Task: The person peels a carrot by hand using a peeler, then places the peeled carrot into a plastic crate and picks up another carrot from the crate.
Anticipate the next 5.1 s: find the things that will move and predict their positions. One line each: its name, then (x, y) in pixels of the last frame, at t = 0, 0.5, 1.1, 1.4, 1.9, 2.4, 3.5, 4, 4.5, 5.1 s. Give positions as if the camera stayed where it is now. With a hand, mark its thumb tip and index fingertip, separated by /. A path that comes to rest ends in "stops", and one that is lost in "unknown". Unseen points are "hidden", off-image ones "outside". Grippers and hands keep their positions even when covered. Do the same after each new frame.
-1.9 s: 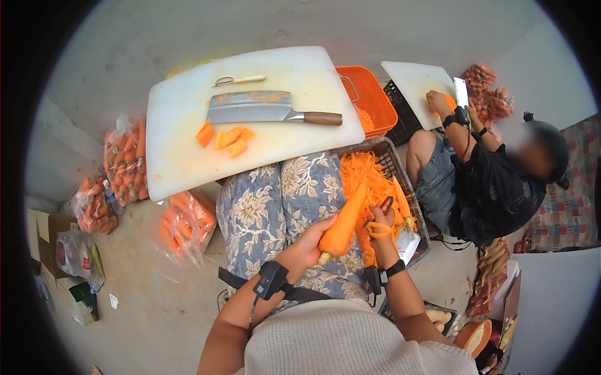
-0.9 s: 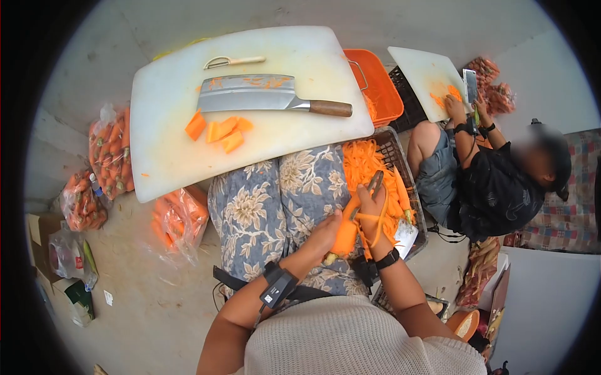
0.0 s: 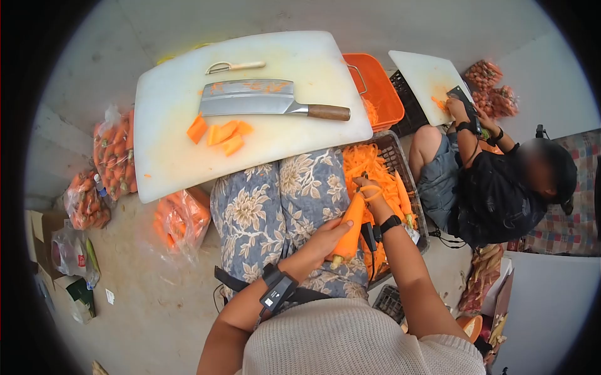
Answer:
metal peeler: (363, 178) (363, 187) (363, 203) (371, 192) (368, 179) (370, 179) (388, 204) (361, 198) (370, 173) (367, 182)
left hand: (352, 223)/(354, 224) (338, 220)/(350, 227) (338, 213)/(350, 220) (340, 215)/(349, 222) (347, 216)/(350, 220) (352, 224)/(353, 222) (338, 217)/(352, 223) (337, 213)/(349, 216) (342, 214)/(348, 222) (334, 214)/(349, 224)
right hand: (355, 177)/(356, 182) (367, 206)/(366, 210) (347, 206)/(361, 200) (356, 192)/(365, 194) (356, 179)/(362, 184) (358, 177)/(361, 183) (376, 201)/(377, 203) (346, 202)/(366, 188) (358, 170)/(362, 178) (366, 202)/(365, 205)

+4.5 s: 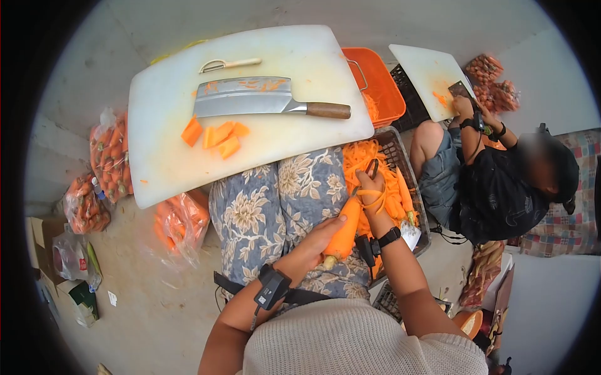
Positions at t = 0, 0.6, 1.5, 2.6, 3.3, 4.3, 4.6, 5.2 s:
metal peeler: (371, 172) (368, 182) (362, 201) (373, 172) (380, 197) (356, 201) (372, 180) (380, 173)
right hand: (358, 169)/(363, 176) (367, 200)/(366, 203) (345, 206)/(360, 200) (360, 170)/(365, 177) (367, 196)/(371, 198) (339, 208)/(356, 194) (354, 185)/(366, 182) (369, 170)/(374, 176)

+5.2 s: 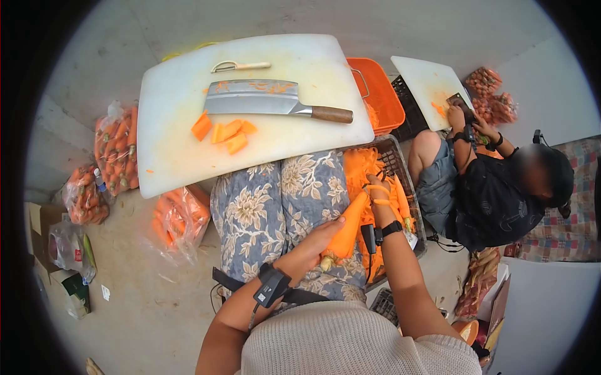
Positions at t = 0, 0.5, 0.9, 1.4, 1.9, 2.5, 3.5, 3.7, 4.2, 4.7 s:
large orange carrot: (347, 230) (345, 224) (343, 220) (346, 231) (346, 229) (340, 221) (334, 233) (344, 230) (347, 225) (346, 224)
metal peeler: (378, 178) (393, 200) (359, 208) (372, 184) (375, 176) (391, 189) (352, 196) (374, 177) (376, 172) (393, 185)
left hand: (342, 217)/(348, 228) (336, 216)/(350, 225) (335, 212)/(349, 221) (340, 214)/(349, 225) (341, 214)/(351, 226) (332, 212)/(346, 224) (332, 207)/(347, 218) (338, 214)/(350, 226) (337, 211)/(351, 225) (338, 217)/(350, 230)
right hand: (368, 175)/(373, 182) (379, 199)/(394, 196) (343, 215)/(360, 205) (357, 186)/(367, 187) (365, 175)/(369, 183) (378, 184)/(381, 191) (335, 201)/(352, 188) (361, 177)/(370, 179) (361, 168)/(368, 175) (381, 181)/(387, 187)

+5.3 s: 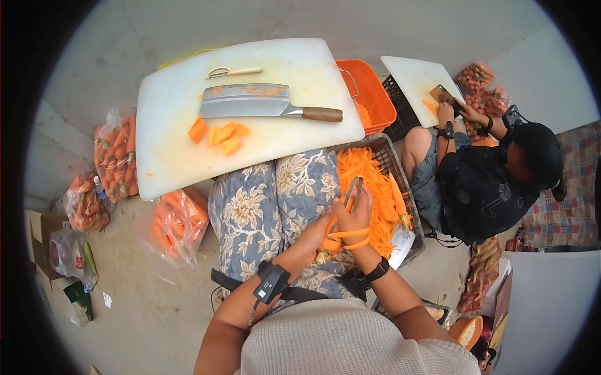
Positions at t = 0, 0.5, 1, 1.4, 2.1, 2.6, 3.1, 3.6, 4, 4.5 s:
large orange carrot: (332, 232) (337, 225) (339, 221) (342, 222) (339, 235) (340, 229) (342, 227) (342, 222) (341, 220) (334, 231)
metal peeler: (352, 196) (368, 172) (369, 168) (384, 202) (361, 195) (365, 183) (370, 173) (377, 187) (383, 201) (353, 191)
right hand: (335, 201)/(351, 194) (358, 170)/(364, 174) (358, 164)/(364, 170) (373, 196)/(376, 204) (344, 198)/(360, 192) (350, 183)/(361, 184) (357, 174)/(364, 178) (379, 194)/(375, 194) (366, 204)/(375, 200) (338, 196)/(356, 186)

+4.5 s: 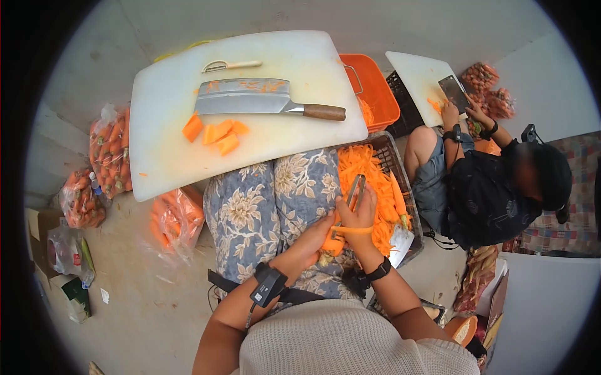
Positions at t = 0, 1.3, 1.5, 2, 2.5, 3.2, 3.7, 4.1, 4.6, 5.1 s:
large orange carrot: (334, 234) (339, 225) (338, 226) (338, 239) (340, 233) (343, 230) (343, 229) (343, 226) (336, 231) (342, 228)
metal peeler: (355, 194) (390, 198) (392, 200) (357, 199) (357, 181) (370, 173) (375, 195) (379, 203) (360, 189) (373, 173)
right hand: (339, 199)/(358, 189) (380, 194)/(383, 202) (383, 195)/(389, 199) (339, 204)/(358, 195) (342, 185)/(354, 184) (358, 170)/(362, 174) (372, 182)/(369, 187) (359, 206)/(373, 201) (342, 194)/(357, 191) (362, 171)/(366, 178)

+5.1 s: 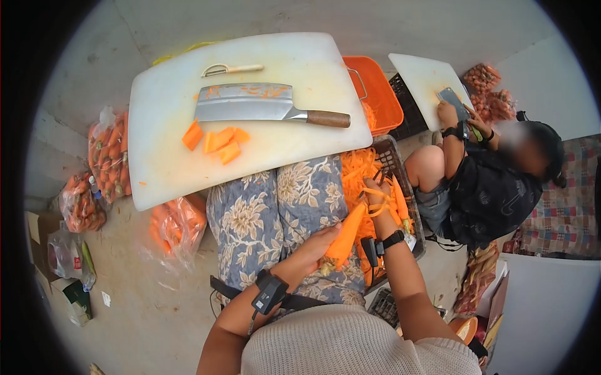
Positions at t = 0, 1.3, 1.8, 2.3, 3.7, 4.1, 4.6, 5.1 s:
metal peeler: (377, 179) (361, 216) (358, 198) (368, 181) (372, 212) (362, 191) (372, 179) (364, 195)
right hand: (365, 177)/(369, 184) (345, 219)/(362, 212) (342, 203)/(357, 198) (352, 182)/(364, 182) (354, 216)/(366, 210) (346, 195)/(360, 192) (360, 177)/(362, 184) (360, 184)/(362, 189)

